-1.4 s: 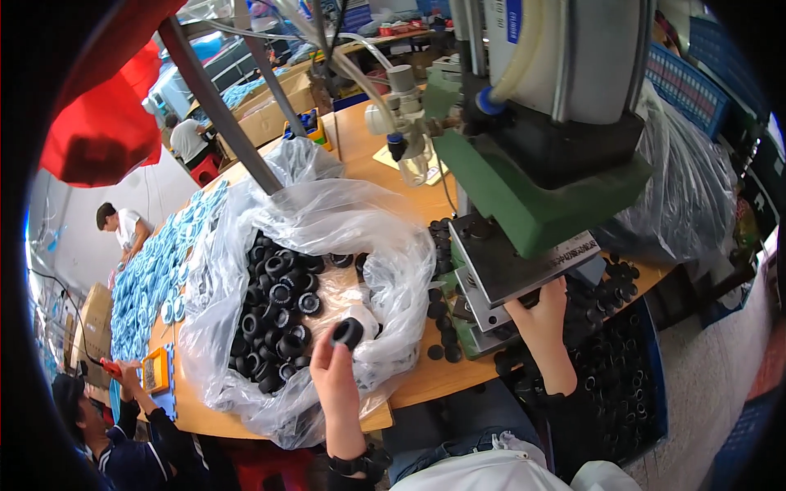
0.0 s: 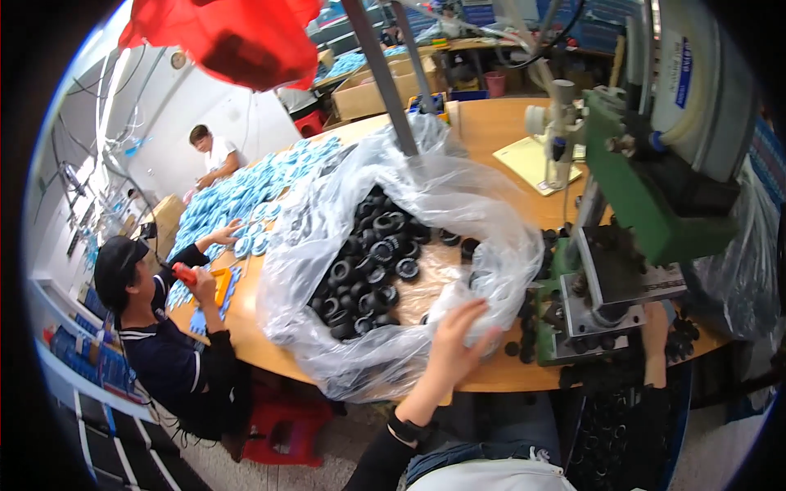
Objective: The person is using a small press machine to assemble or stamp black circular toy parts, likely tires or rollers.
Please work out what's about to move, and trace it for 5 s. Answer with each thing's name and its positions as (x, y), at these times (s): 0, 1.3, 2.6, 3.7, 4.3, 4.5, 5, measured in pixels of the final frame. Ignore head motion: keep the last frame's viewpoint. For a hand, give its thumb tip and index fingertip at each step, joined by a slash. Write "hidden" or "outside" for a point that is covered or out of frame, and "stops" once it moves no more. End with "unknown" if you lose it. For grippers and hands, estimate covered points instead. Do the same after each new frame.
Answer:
black rubber toy tire: (610, 312) (662, 341) hidden hidden hidden hidden hidden
black rubber toy tire: hidden (579, 320) hidden (659, 379) (615, 441) hidden hidden
black rubber toy tire: hidden hidden (376, 254) (560, 325) (563, 326) (571, 322) (613, 300)
left hand: (495, 331)/(485, 309) (589, 330)/(585, 296) (386, 266)/(370, 248) (582, 327)/(576, 300) (605, 322)/(599, 303) (614, 313)/(609, 299) (506, 347)/(495, 313)
right hand: (645, 304)/(647, 306) (649, 344)/(676, 333) (642, 319)/(653, 304) (646, 374)/(665, 367) (605, 440)/(626, 441) (642, 402)/(664, 396) (641, 306)/(648, 296)

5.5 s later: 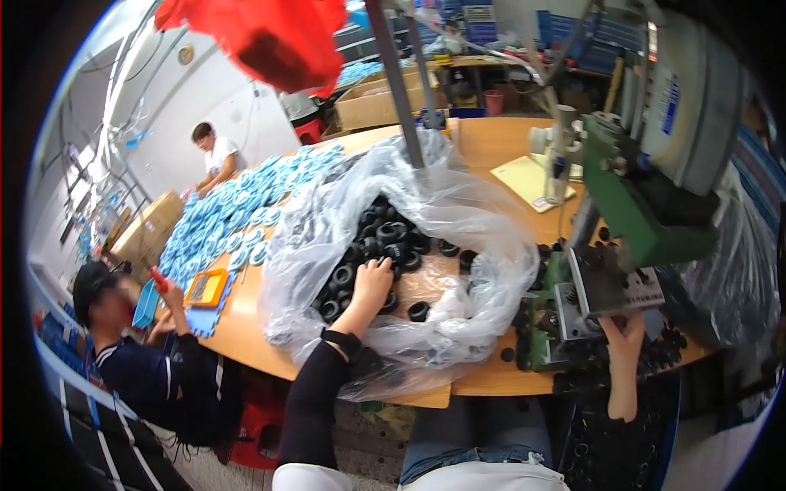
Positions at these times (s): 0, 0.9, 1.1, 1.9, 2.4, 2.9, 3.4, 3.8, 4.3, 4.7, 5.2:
black rubber toy tire: (618, 322) (641, 406) (623, 435) hidden hidden hidden hidden hidden hidden hidden hidden
black rubber toy tire: (383, 265) (566, 328) (572, 332) (602, 325) (613, 323) (641, 393) hidden hidden hidden hidden hidden
black rubber toy tire: hidden hidden hidden (401, 298) (433, 291) (583, 325) (592, 324) (605, 317) (623, 337) (618, 323) (663, 404)
black rubber toy tire: (419, 312) (419, 312) (419, 312) (419, 312) (419, 312) (419, 312) (419, 312) (419, 312) (421, 312) (422, 289) (578, 331)
left hand: (383, 281)/(386, 276) (602, 326)/(596, 304) (603, 329)/(599, 310) (396, 303)/(404, 279) (442, 307)/(426, 278) (595, 328)/(591, 306) (606, 328)/(598, 309) (547, 347)/(536, 310) (418, 309)/(409, 290) (433, 303)/(422, 277) (594, 338)/(590, 312)
right hand: (602, 318)/(614, 302) (631, 403)/(651, 399) (614, 434)/(636, 434) (642, 325)/(647, 317) (595, 313)/(611, 296) (632, 390)/(653, 380) (648, 378)/(667, 371) (636, 314)/(640, 307) (618, 336)/(633, 312) (597, 317)/(622, 300) (654, 402)/(669, 395)

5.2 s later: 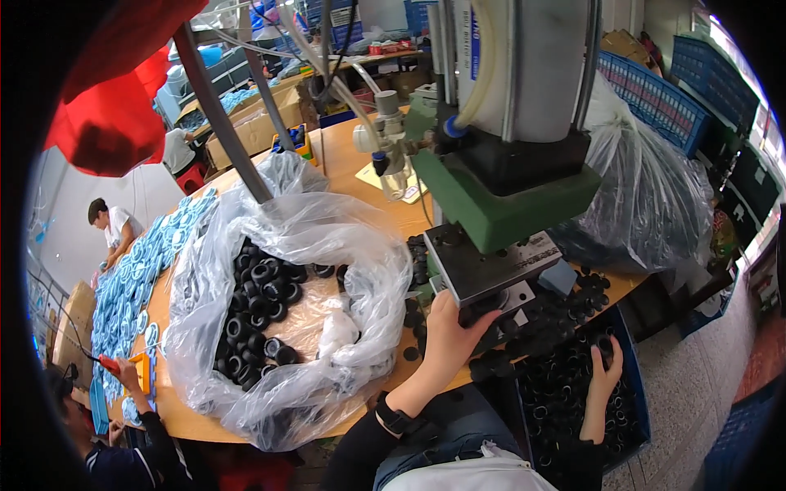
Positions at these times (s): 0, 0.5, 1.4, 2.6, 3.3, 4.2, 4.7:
black rubber toy tire: (474, 313) (470, 298) hidden (572, 335) hidden hidden hidden
left hand: (494, 315)/(480, 291) (497, 294)/(479, 277) (305, 398)/(302, 391) (326, 400)/(326, 397) (319, 401)/(318, 398) (388, 373)/(387, 369) (400, 382)/(400, 380)
right hand: (596, 347)/(610, 335) (602, 353)/(618, 352) (549, 280)/(551, 266) (560, 334)/(570, 326) (551, 404)/(558, 396) (563, 421)/(572, 415) (591, 424)/(605, 425)

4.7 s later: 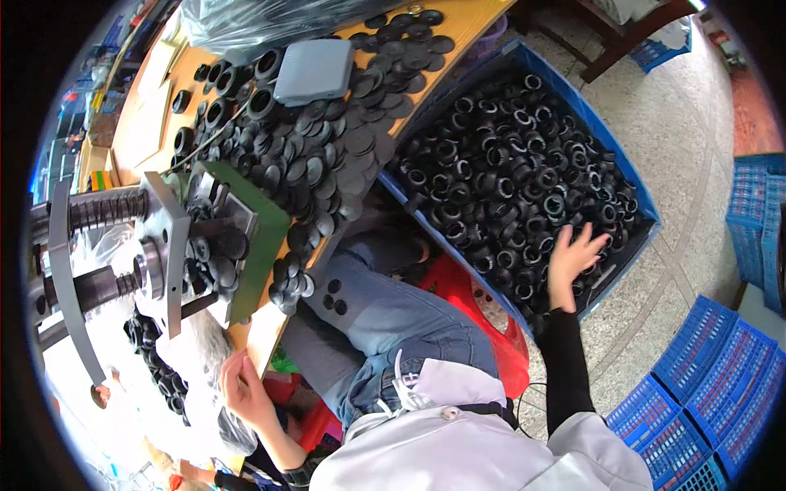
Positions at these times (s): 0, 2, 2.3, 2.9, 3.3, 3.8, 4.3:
left hand: (244, 361)/(243, 359) (294, 355)/(263, 322) unknown
right hand: (567, 227)/(589, 222) (417, 280)/(424, 278) (381, 274)/(381, 268) (346, 257)/(346, 251) (345, 230)/(345, 225) (349, 220)/(349, 215) (358, 213)/(359, 208)

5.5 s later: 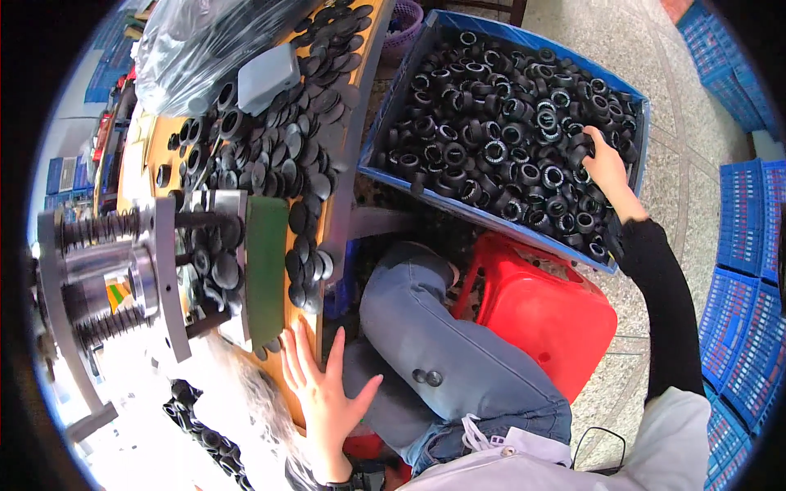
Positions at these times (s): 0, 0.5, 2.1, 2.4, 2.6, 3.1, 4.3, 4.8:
black rubber toy tire: hidden hidden hidden hidden (241, 481) (255, 441) (157, 289) (157, 259)
right hand: (586, 157)/(585, 130) (586, 131)/(585, 130) (531, 285)/(526, 259) (528, 243)/(521, 235) (435, 229)/(418, 221) (346, 265)/(335, 266) (209, 290)/(157, 235) (185, 204)/(141, 200)

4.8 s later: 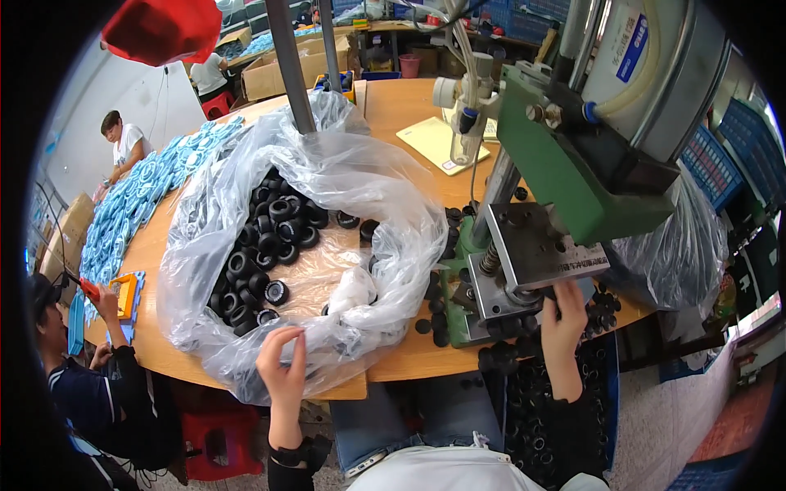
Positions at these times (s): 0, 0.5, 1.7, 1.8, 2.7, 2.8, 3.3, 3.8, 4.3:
black rubber toy tire: (536, 296) (538, 292) (514, 295) (514, 295) (521, 285) (518, 282) (594, 404) hidden hidden
black rubber toy tire: (267, 319) (267, 319) (311, 323) (322, 330) (481, 301) (478, 299) (518, 288) (525, 289) hidden
black rubber toy tire: (276, 292) (276, 292) (276, 292) (276, 292) (276, 292) (276, 292) (276, 292) (276, 292) (330, 263)
left hand: (299, 338)/(299, 334) (293, 323)/(289, 319) (321, 336)/(295, 307) (334, 344)/(308, 314) (485, 320)/(472, 280) (483, 316)/(468, 280) (532, 292)/(520, 269) (474, 328)/(460, 290) (335, 278)/(330, 253)
right hand: (549, 299)/(557, 275) (524, 293)/(550, 266) (563, 285)/(569, 277) (563, 286)/(568, 277) (512, 287)/(534, 270) (508, 291)/(532, 272) (586, 398)/(602, 398) (568, 286)/(576, 275) (551, 295)/(564, 276)

